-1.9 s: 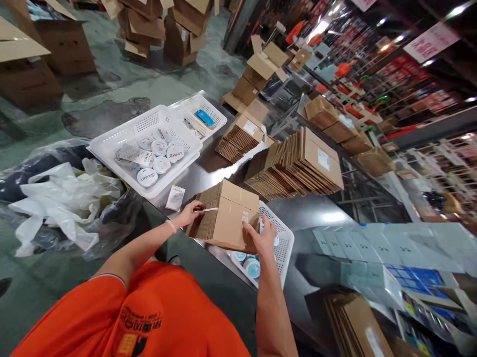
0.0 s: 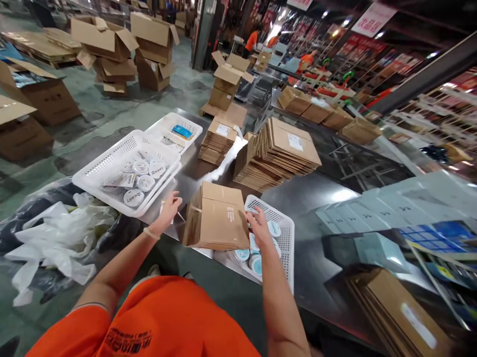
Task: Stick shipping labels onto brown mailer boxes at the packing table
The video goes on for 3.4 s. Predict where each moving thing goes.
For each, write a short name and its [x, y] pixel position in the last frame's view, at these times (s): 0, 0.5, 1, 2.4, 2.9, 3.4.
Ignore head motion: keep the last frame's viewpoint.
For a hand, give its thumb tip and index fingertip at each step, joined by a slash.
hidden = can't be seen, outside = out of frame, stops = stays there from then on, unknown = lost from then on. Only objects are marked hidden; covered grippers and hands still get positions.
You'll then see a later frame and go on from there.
stack of flat brown mailer boxes: [218, 217] [236, 234] [144, 342] [220, 221] [225, 225] [225, 225]
white plastic strap: [183, 213] [171, 209] [95, 186] hidden hidden hidden
flat brown mailer box: [224, 215] [243, 236] [158, 325] [225, 218] [273, 194] [238, 223]
left hand: [187, 197]/[184, 193] [212, 225]/[212, 204] [167, 238]/[168, 225] [198, 225]/[200, 216] [186, 186]/[188, 187] [213, 225]/[198, 210]
right hand: [238, 215]/[243, 208] [257, 213]/[256, 219] [145, 214]/[148, 231] [236, 225]/[242, 229] [298, 199]/[297, 199] [248, 204]/[243, 206]

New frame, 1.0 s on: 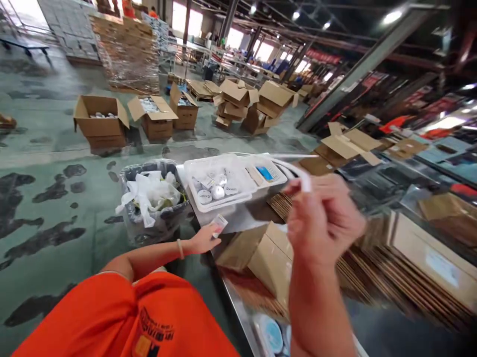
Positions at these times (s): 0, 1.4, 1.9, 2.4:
stack of flat brown mailer boxes: [257, 263] [277, 267] [283, 275] [283, 275]
flat brown mailer box: [273, 260] [290, 266] [378, 282] [306, 281]
left hand: [218, 242]/[223, 234] [248, 255]/[252, 249] [268, 212]/[264, 215] [274, 262]/[260, 241]
right hand: [315, 196]/[300, 207] [291, 288]/[296, 298] [421, 326]/[416, 325] [319, 279]/[309, 277]

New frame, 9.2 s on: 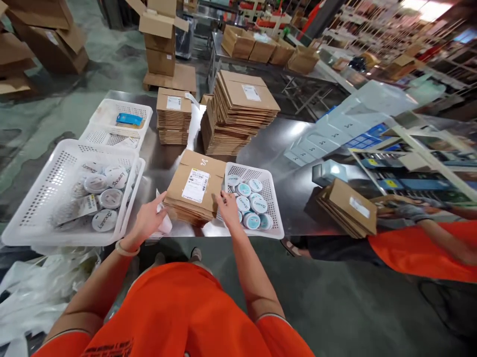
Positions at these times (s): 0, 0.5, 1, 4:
strip of shipping labels: [163, 218] [166, 227] [155, 239] [170, 244]
flat brown mailer box: [197, 182] [259, 203] [250, 208] [250, 208]
white shipping label: [195, 185] [255, 206] [247, 216] [247, 216]
left hand: [165, 209]/[166, 194] [169, 239]/[169, 228] unknown
right hand: [214, 194]/[216, 194] [265, 203]/[272, 206] [169, 248]/[169, 232] [176, 232]/[174, 235]

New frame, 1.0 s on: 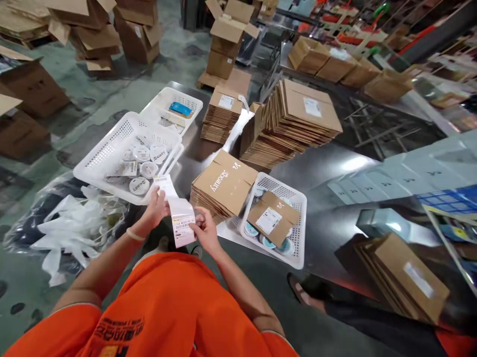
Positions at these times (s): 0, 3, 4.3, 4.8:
strip of shipping labels: [177, 213] [190, 222] [182, 208] [203, 210]
flat brown mailer box: [225, 181] [225, 181] [230, 180] [281, 220]
white shipping label: hidden [191, 212] [230, 186] [273, 223]
right hand: [187, 225]/[190, 212] [198, 214]/[195, 216] [249, 194]/[253, 189] [216, 225]/[219, 216]

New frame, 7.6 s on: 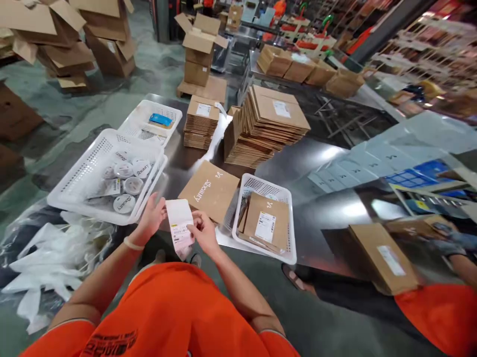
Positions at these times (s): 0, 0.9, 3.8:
strip of shipping labels: [180, 224] [186, 225] [184, 235]
white shipping label: hidden [186, 215] [259, 227]
left hand: [170, 199]/[162, 193] [192, 221]/[190, 211] [187, 225]/[186, 217]
right hand: [185, 227]/[188, 221] [194, 214]/[193, 214] [188, 219]/[190, 218]

